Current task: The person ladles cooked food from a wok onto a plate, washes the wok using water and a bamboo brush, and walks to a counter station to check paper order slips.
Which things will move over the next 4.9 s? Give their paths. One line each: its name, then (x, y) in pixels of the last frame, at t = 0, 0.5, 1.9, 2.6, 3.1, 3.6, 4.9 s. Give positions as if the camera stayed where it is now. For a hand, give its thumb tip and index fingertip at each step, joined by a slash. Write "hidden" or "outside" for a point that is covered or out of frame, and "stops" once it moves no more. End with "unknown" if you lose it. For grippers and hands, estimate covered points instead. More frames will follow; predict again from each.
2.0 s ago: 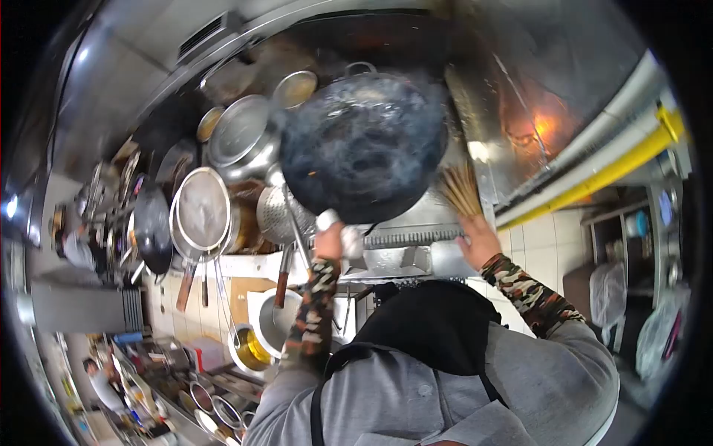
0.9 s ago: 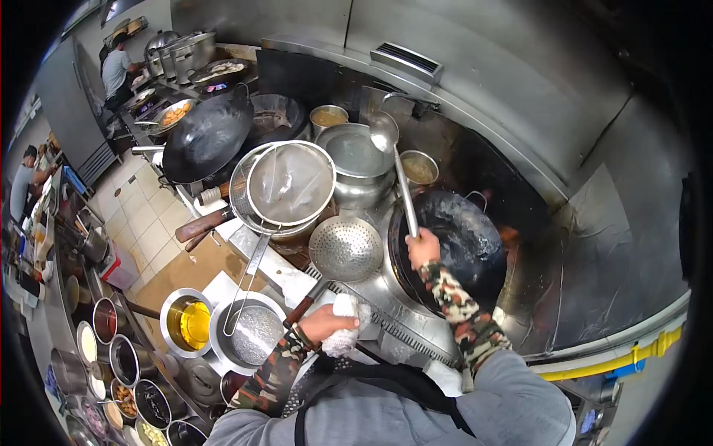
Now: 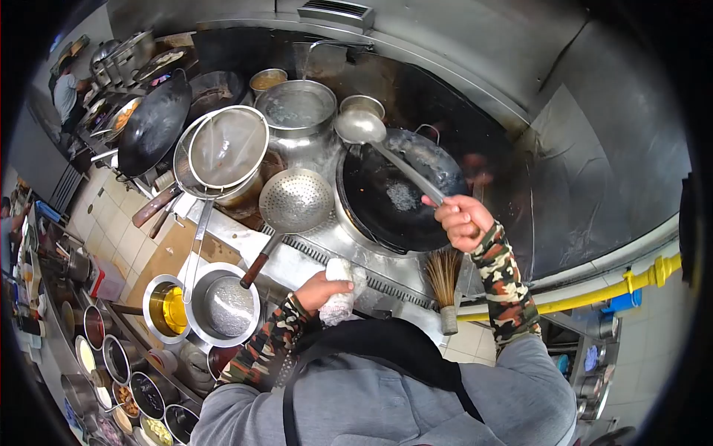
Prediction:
black wok: (403, 192) (403, 192) (407, 185) (397, 179) (402, 180) (403, 181) (408, 183)
bamboo wok brush: (444, 288) (444, 288) (483, 250) (409, 204) (427, 211) (425, 231) (371, 172)
long steel ladle: (401, 167) (385, 193) (289, 216) stops
white cloth: (340, 291) (328, 299) (384, 250) stops
left hand: (352, 283)/(357, 280) (338, 294)/(345, 284) (386, 239)/(380, 249) (388, 239)/(384, 249) (390, 243)/(387, 251) stops
right hand: (447, 198)/(430, 198) (397, 265)/(401, 246) (474, 299)/(484, 281) (432, 216)/(426, 199) (444, 228)/(437, 213) (454, 247)/(447, 230) (393, 204)/(393, 182)

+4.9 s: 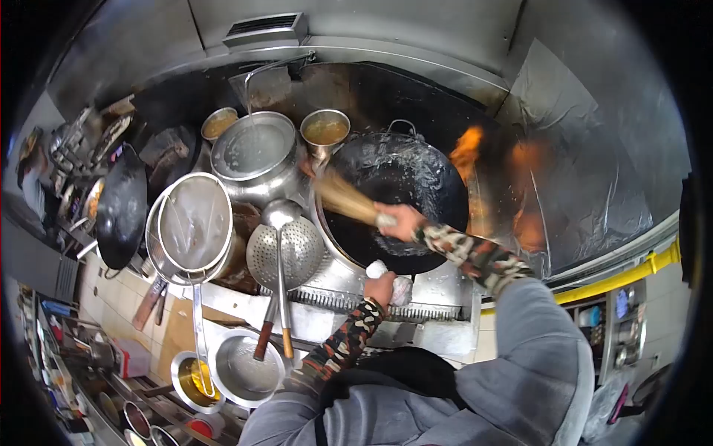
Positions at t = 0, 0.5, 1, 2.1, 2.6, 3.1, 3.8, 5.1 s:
black wok: (394, 203) (394, 201) (386, 224) (417, 216) (384, 220) (396, 207) (387, 215) (387, 215)
bamboo wok brush: (351, 202) (369, 230) (471, 205) (402, 240) (455, 119) (349, 212) (451, 186) (456, 292)
long steel ladle: (281, 271) (281, 271) (281, 271) (281, 271) (281, 271) (281, 271) (281, 271) (269, 152)
white cloth: (390, 281) (377, 278) (342, 303) (368, 297) (335, 284) (372, 280) (314, 311) (377, 299)
left hand: (394, 273)/(391, 279) (387, 271)/(380, 278) (346, 290)/(341, 293) (373, 304)/(358, 285) (342, 275)/(335, 279) (378, 269)/(375, 278) (329, 311)/(308, 301) (287, 207)/(300, 229)
right hand: (384, 231)/(378, 206) (412, 254)/(400, 231) (507, 239)/(506, 216) (425, 292)/(432, 265) (484, 170)/(491, 144) (380, 231)/(379, 217) (457, 210)/(460, 203) (415, 358)/(418, 349)

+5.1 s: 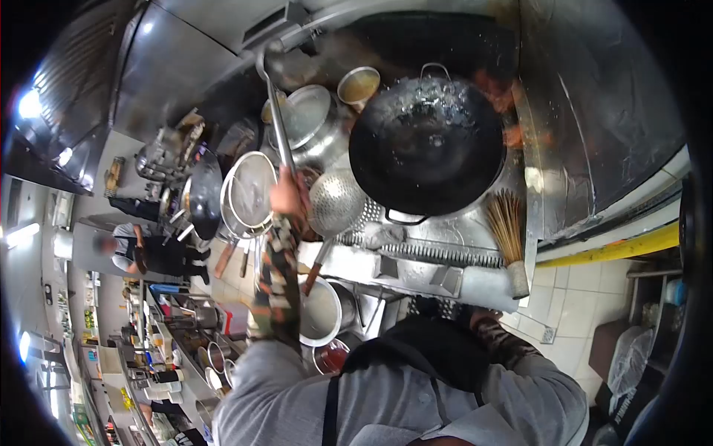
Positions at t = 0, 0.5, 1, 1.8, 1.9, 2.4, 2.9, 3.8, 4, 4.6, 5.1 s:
long steel ladle: (278, 125) (290, 160) (328, 226) (326, 233) (326, 233) (326, 233) hidden hidden hidden hidden hidden
white cloth: (385, 235) (362, 233) (355, 253) (351, 265) (351, 265) (351, 265) hidden hidden hidden hidden hidden
left hand: (285, 164)/(301, 178) (296, 207)/(303, 217) (327, 263)/(330, 267) (450, 416)/(449, 419) (472, 426)/(471, 425) (498, 428)/(499, 427) (549, 442)/(547, 442) outside outside outside outside
right hand: (472, 310)/(478, 301) (378, 232)/(377, 220) (348, 249)/(365, 235) (362, 320)/(352, 293) (393, 349)/(376, 333) (472, 320)/(465, 317) outside/(459, 445) outside outside outside outside

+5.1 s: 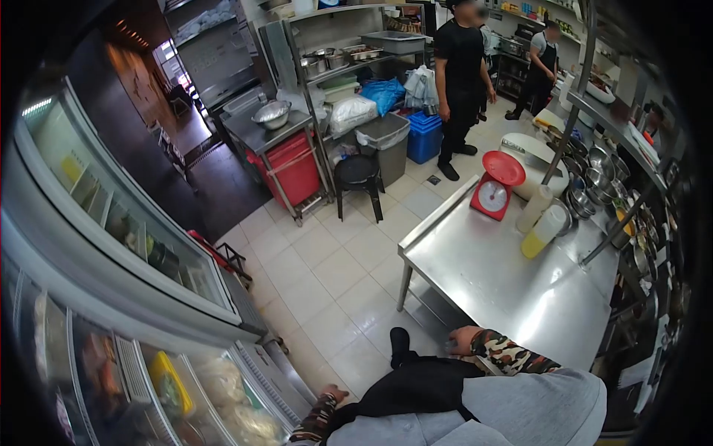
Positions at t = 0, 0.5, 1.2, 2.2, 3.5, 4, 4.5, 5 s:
left hand: (346, 392)/(334, 385) (321, 358)/(319, 356) (318, 299)/(311, 301) (303, 280)/(310, 278) (422, 231)/(408, 220) (429, 233)/(423, 212) (604, 275)/(607, 248) (648, 193)/(640, 171)
right hand: (450, 350)/(452, 336) (417, 284)/(421, 280) (402, 246)/(409, 251) (385, 253)/(395, 252) (504, 323)/(501, 331) (544, 343)/(563, 344) (527, 409)/(539, 407) outside

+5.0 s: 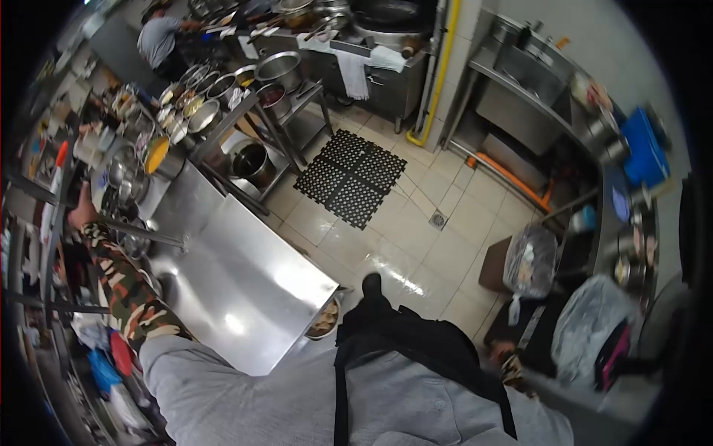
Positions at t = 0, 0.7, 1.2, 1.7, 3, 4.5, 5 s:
long steel ladle: hidden (322, 26) (322, 26) (322, 26) outside outside outside
left hand: (91, 184)/(78, 195) (79, 246)/(71, 231) (77, 240)/(75, 253) (256, 71)/(252, 73) (270, 34)/(268, 35) (274, 43)/(273, 44) (277, 44)/(276, 45)
right hand: (487, 353)/(490, 352) (479, 203)/(482, 206) (421, 155)/(428, 157) (324, 74)/(328, 81) outside outside outside

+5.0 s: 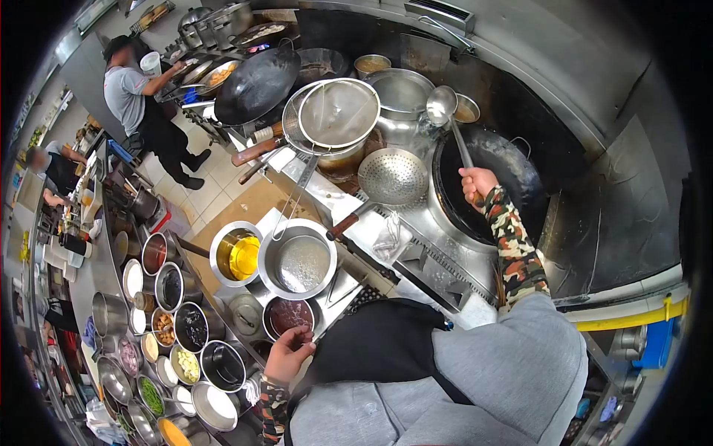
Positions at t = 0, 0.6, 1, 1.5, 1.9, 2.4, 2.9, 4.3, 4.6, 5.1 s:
long steel ladle: (458, 139) (414, 180) (380, 194) (364, 222) (364, 222) hidden hidden hidden hidden hidden
left hand: (313, 345)/(309, 329) (312, 358)/(304, 341) (326, 382)/(313, 370) (355, 409)/(342, 405) outside outside outside stops
right hand: (461, 170)/(466, 173) (407, 225)/(413, 208) (358, 243)/(360, 227) (344, 329)/(339, 325) (316, 387)/(312, 382) outside unknown

